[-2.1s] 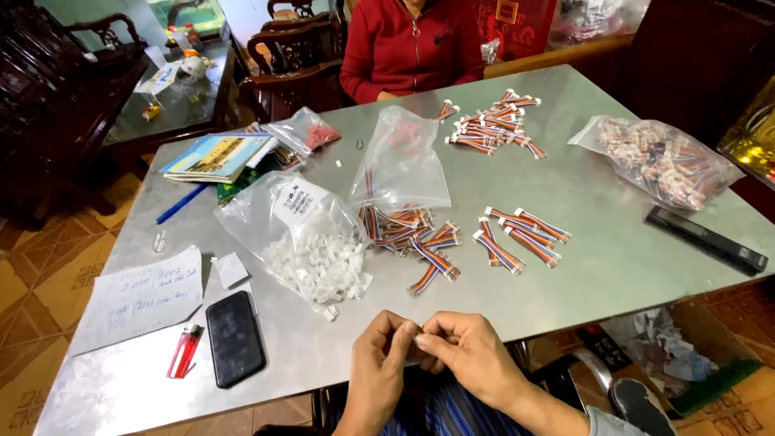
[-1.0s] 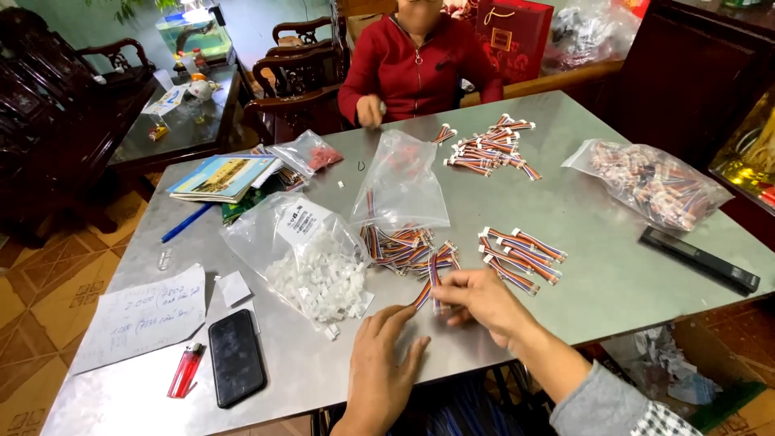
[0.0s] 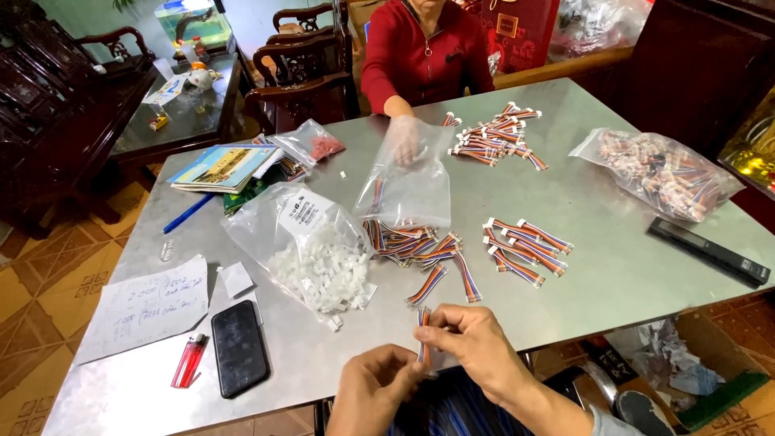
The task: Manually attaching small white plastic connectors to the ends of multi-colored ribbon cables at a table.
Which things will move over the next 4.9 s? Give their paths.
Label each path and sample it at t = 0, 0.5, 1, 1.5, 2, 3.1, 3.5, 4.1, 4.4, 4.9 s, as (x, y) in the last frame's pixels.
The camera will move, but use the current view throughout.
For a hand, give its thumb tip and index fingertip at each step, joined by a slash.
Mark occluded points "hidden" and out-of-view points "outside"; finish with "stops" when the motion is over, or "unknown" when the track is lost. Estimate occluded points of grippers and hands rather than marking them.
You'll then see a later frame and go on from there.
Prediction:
multi-colored ribbon cable: (424, 339) (430, 381) (434, 373) (437, 332) (433, 334) (430, 348) stops
small white plastic connector: hidden hidden hidden (333, 323) (343, 320) (412, 342) stops
left hand: (425, 362)/(425, 372) (421, 349)/(422, 356) (415, 342)/(410, 356) (334, 324)/(324, 324) (349, 329)/(344, 317) (406, 337)/(415, 331) (408, 348)/(416, 336) (412, 346)/(416, 335) stops
right hand: (414, 331)/(430, 346) (417, 361)/(434, 374) (415, 359)/(429, 374) (429, 332)/(432, 342) (426, 332)/(429, 344) (422, 343)/(428, 360) (427, 350)/(434, 364) (432, 350)/(434, 362) (430, 351)/(433, 361) (426, 341)/(428, 351)

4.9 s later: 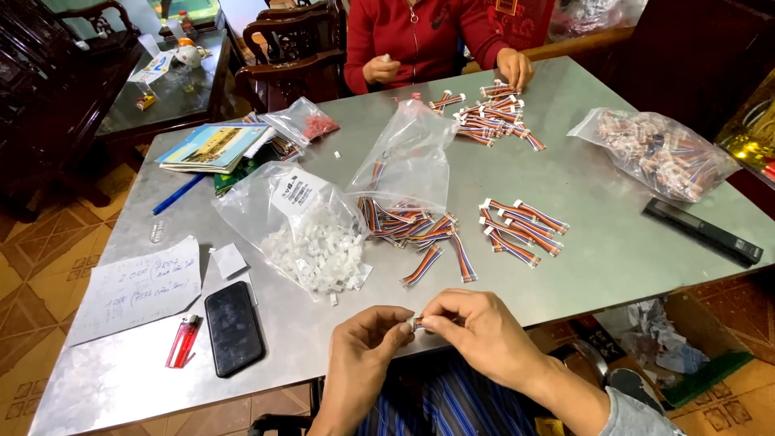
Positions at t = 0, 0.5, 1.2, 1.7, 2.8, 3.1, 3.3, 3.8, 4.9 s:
multi-colored ribbon cable: (429, 323) (428, 326) (416, 329) (464, 290) hidden hidden hidden hidden hidden
multi-colored ribbon cable: (423, 265) (423, 265) (423, 265) (423, 265) (432, 296) (436, 318) (436, 332) (436, 365) (438, 362)
small white plastic connector: (412, 323) (411, 322) (410, 320) (443, 285) hidden hidden hidden hidden hidden
left hand: (409, 324)/(416, 317) (409, 322)/(414, 317) (404, 316)/(413, 329) (423, 301)/(417, 286) (428, 320)/(429, 327) (440, 345)/(438, 355) (439, 355)/(437, 360) (417, 328)/(418, 329) (424, 330)/(422, 333)
right hand: (422, 320)/(423, 330) (419, 327)/(422, 339) (413, 327)/(419, 340) (453, 294)/(451, 304) (423, 318)/(428, 322) (424, 318)/(437, 327) (421, 319)/(434, 328) (408, 343)/(423, 351) (414, 336)/(431, 351)

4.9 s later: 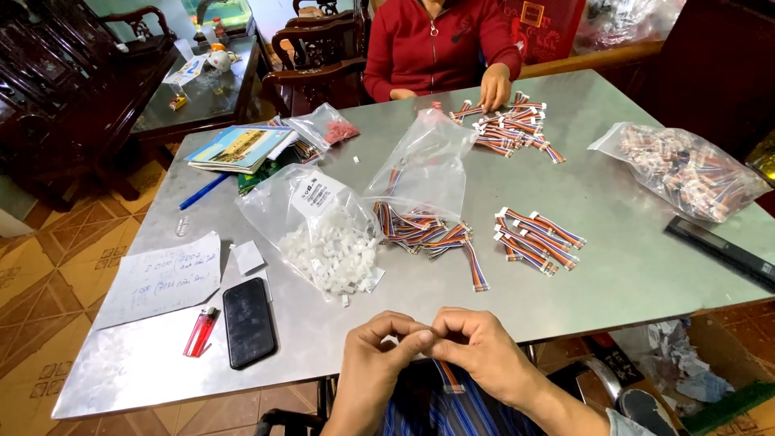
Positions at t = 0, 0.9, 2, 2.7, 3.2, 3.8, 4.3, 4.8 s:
multi-colored ribbon cable: (443, 367) (444, 319) (436, 331) stops
left hand: (431, 335)/(429, 338) (348, 302)/(344, 306) (409, 320)/(416, 316) (417, 330)/(424, 320) (418, 329)/(422, 322) (418, 327)/(423, 322) (418, 326)/(425, 320) (414, 320)/(422, 329)
right hand: (421, 340)/(438, 355) (434, 319)/(438, 330) (427, 329)/(426, 342) (435, 333)/(437, 347) (432, 332)/(434, 344) (428, 330)/(430, 335) (427, 334)/(432, 341) (425, 330)/(425, 340)

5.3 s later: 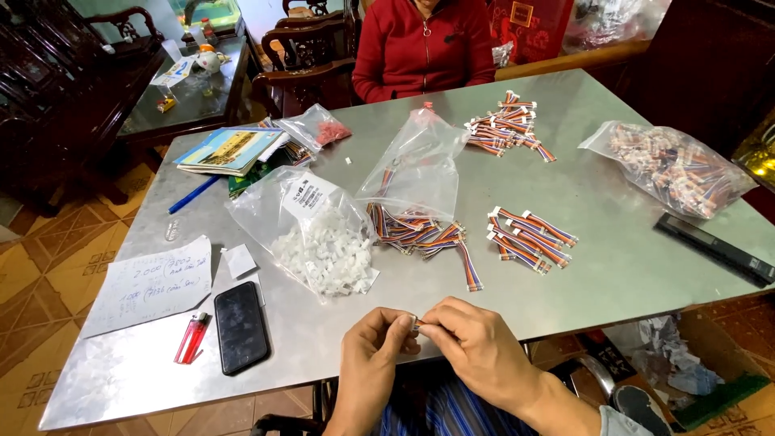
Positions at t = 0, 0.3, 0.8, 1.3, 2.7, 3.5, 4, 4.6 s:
multi-colored ribbon cable: (426, 327) (423, 333) (472, 282) (515, 249) hidden hidden hidden hidden
multi-colored ribbon cable: (469, 266) (469, 266) (469, 266) (456, 269) (439, 352) (429, 334) (454, 307) (451, 308)
small white plastic connector: (415, 322) (418, 322) (452, 275) (491, 238) hidden hidden hidden hidden
left hand: (408, 316)/(415, 326) (414, 319)/(419, 332) (442, 299)/(444, 271) (428, 310)/(438, 301) (422, 323)/(422, 327) (416, 316)/(414, 325) (358, 290)/(366, 277) (393, 299)/(398, 295)
right hand: (422, 326)/(424, 330) (417, 330)/(420, 343) (460, 278)/(461, 289) (499, 259)/(498, 242) (417, 340)/(421, 352) (420, 328)/(422, 344) (439, 309)/(441, 318) (439, 309)/(440, 321)

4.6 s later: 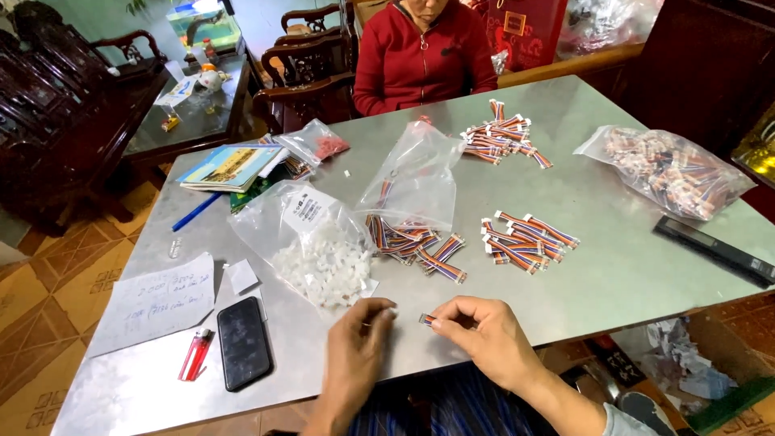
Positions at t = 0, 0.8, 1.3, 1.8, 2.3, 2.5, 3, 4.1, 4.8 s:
multi-colored ribbon cable: (441, 322) (437, 336) (439, 341) (438, 340) (437, 342) (435, 339) (432, 338) (500, 256) (493, 261)
multi-colored ribbon cable: (442, 266) (442, 266) (442, 266) (442, 266) (442, 266) (442, 266) (442, 266) (435, 262) (425, 295)
multi-colored ribbon cable: (447, 249) (447, 249) (447, 249) (447, 249) (447, 249) (447, 249) (447, 249) (446, 249) (438, 289)
small white plastic connector: (392, 312) (416, 330) (422, 336) (419, 336) (420, 338) (418, 335) (418, 335) (476, 250) (465, 260)
left hand: (391, 312)/(396, 308) (412, 326)/(418, 320) (418, 341)/(424, 328) (417, 339)/(423, 333) (418, 339)/(425, 336) (415, 335)/(421, 330) (416, 334)/(420, 329) (475, 295)/(463, 272) (425, 311)/(409, 289)
right hand: (436, 321)/(437, 333) (431, 333)/(434, 349) (434, 339)/(440, 351) (428, 339)/(428, 350) (427, 339)/(431, 352) (424, 342)/(430, 351) (427, 337)/(425, 342) (496, 259)/(498, 245) (425, 311)/(422, 311)

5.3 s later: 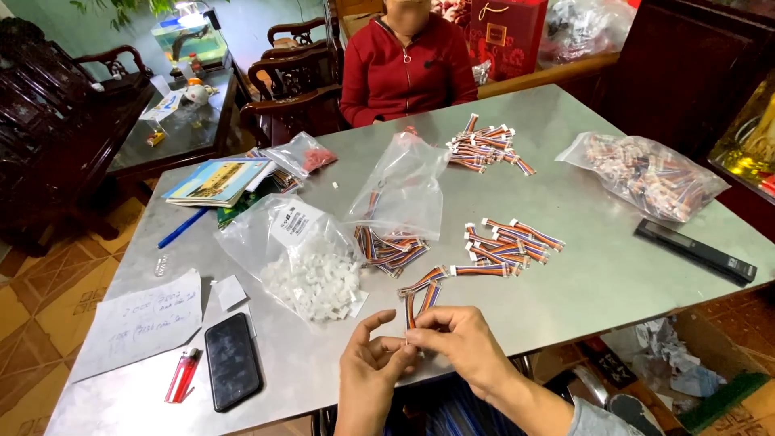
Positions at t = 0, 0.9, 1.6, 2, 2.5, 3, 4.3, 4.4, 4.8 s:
multi-colored ribbon cable: (411, 319) (423, 378) (430, 335) (432, 330) (422, 335) (422, 337) (423, 347) stops
left hand: (413, 344)/(394, 316) (411, 345)/(409, 352) (391, 328)/(379, 318) (343, 311)/(343, 309) (406, 342)/(404, 339) (391, 332)/(402, 318) (401, 346)/(410, 339) stops
right hand: (406, 334)/(411, 342) (405, 357)/(418, 372) (419, 329)/(419, 337) (425, 329)/(429, 343) (416, 332)/(415, 343) (415, 335)/(412, 345) (415, 348)/(412, 356) (413, 349)/(408, 353) (415, 344)/(418, 356)

